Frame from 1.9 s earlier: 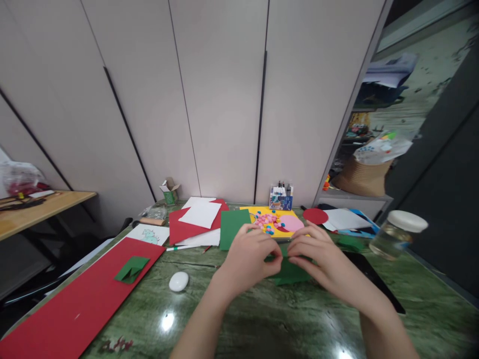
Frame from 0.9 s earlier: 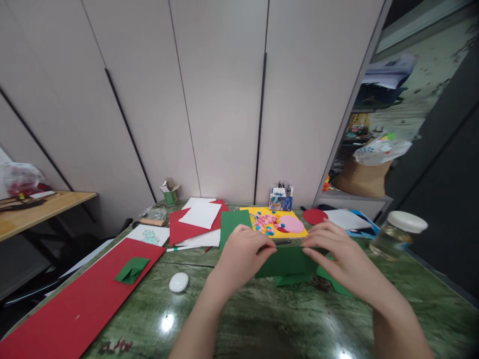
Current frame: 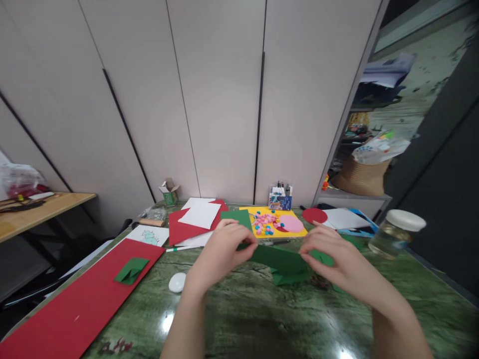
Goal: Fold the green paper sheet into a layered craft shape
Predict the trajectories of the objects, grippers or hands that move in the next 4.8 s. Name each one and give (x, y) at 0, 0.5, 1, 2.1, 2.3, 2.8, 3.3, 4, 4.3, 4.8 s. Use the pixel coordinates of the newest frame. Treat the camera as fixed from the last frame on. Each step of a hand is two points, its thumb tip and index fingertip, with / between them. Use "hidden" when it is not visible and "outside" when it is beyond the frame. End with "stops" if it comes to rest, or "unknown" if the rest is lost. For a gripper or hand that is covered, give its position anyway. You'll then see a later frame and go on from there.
left hand: (253, 243)/(254, 249) (261, 247)/(263, 252) (267, 252)/(270, 256) (250, 246)/(245, 251) (254, 247)/(250, 252) (276, 256)/(279, 257) (263, 254)/(265, 260) (269, 247)/(271, 246) (278, 253)/(279, 257) (276, 252)/(278, 257)
right hand: (305, 254)/(304, 260) (305, 254)/(300, 252) (285, 255)/(281, 257) (304, 250)/(305, 257) (303, 251)/(299, 247) (291, 256)/(292, 260) (303, 250)/(303, 254) (299, 250)/(299, 254) (294, 252)/(293, 255) (300, 253)/(298, 257)

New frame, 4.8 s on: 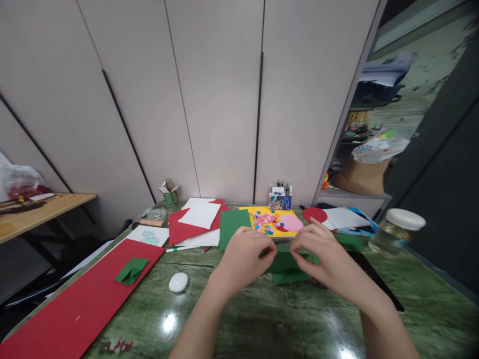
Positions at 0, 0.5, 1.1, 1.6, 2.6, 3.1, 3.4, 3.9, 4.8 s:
green paper sheet: (284, 260) (280, 259) (280, 258) (279, 248) (282, 255) (281, 246) (281, 246) (277, 253) (260, 290)
left hand: (272, 252)/(275, 257) (266, 249)/(269, 255) (242, 239)/(244, 246) (249, 239)/(253, 234) (259, 242)/(257, 226) (259, 241)/(257, 228) (260, 242)/(258, 231) (254, 238)/(253, 230) (268, 267)/(280, 255)
right hand: (296, 253)/(294, 256) (290, 254)/(286, 251) (306, 247)/(304, 248) unknown

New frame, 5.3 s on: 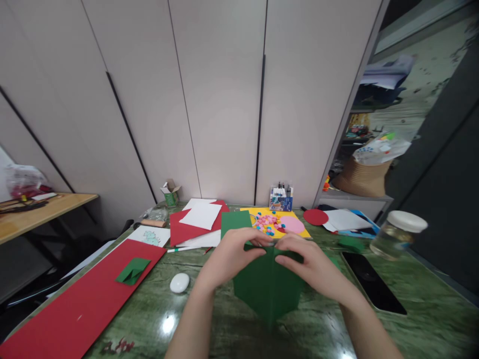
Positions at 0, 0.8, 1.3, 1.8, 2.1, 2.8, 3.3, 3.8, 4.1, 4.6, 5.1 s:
green paper sheet: (269, 281) (271, 258) (274, 263) (257, 245) (270, 262) (260, 242) (287, 269) (284, 269) (285, 273) (280, 269) (281, 269)
left hand: (265, 254)/(274, 244) (268, 241)/(265, 242) (276, 246)/(268, 248) (242, 225)/(234, 231) (273, 244)/(265, 248) (238, 220)/(231, 227) (287, 248)/(277, 252) (282, 253)/(285, 255) (277, 258)/(279, 261) (268, 250)/(271, 249) (268, 259)/(271, 261)
right hand: (277, 258)/(277, 260) (283, 251)/(278, 246) (288, 252)/(285, 256) (297, 247)/(294, 245) (284, 251)/(282, 253) (315, 248)/(315, 253) (296, 253)/(293, 253) (291, 256)/(289, 257) (287, 260)/(286, 264) (291, 259)/(291, 264) (289, 261)/(289, 267)

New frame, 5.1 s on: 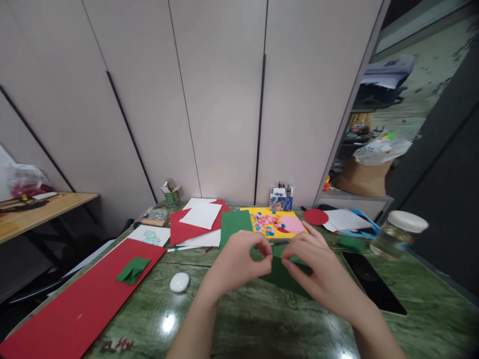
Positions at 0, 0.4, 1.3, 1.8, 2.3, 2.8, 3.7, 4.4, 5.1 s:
green paper sheet: (279, 269) (280, 274) (262, 256) (267, 254) (275, 240) (278, 239) (278, 239) (275, 241) (265, 256)
left hand: (266, 259)/(270, 261) (274, 256)/(276, 253) (242, 229)/(240, 234) (246, 230)/(244, 235) (253, 231)/(255, 219) (254, 230)/(259, 217) (252, 232)/(263, 215) (247, 229)/(252, 219) (254, 236)/(259, 237)
right hand: (287, 261)/(288, 267) (290, 260)/(289, 267) (304, 256)/(301, 262) (291, 255)/(286, 237) (295, 242)/(297, 248) (295, 240)/(298, 246) (292, 242)/(297, 249) (294, 243)/(298, 250) (276, 269)/(268, 236)

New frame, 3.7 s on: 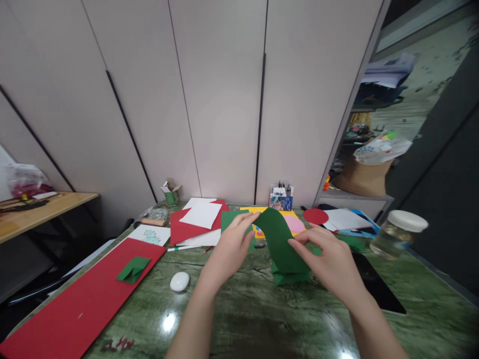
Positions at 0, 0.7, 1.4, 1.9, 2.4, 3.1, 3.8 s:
green paper sheet: (278, 237) (275, 240) (265, 254) (265, 263) (278, 281) (275, 292) (276, 294)
left hand: (252, 231)/(263, 213) (247, 227)/(252, 218) (254, 235)/(259, 236) (248, 234)/(255, 231) (274, 267)/(280, 261) (277, 263)/(277, 269) (277, 263)/(278, 270)
right hand: (292, 240)/(297, 247) (294, 241)/(298, 248) (276, 267)/(268, 234) (284, 254)/(283, 255) (285, 263)/(278, 265) (283, 263)/(286, 274) (284, 264)/(287, 276)

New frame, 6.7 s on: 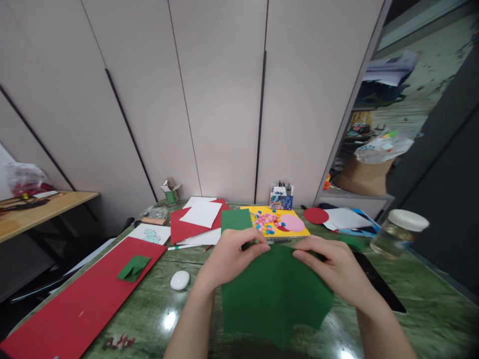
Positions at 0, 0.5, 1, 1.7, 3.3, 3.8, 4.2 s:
green paper sheet: (278, 290) (278, 289) (277, 298) (287, 244) (309, 245) stops
left hand: (267, 245)/(265, 252) (267, 246)/(265, 253) (262, 241)/(260, 248) (242, 221)/(241, 209) unknown
right hand: (296, 252)/(293, 257) (295, 252)/(293, 256) (298, 252)/(292, 254) (306, 220)/(306, 216) (317, 220)/(317, 220) stops

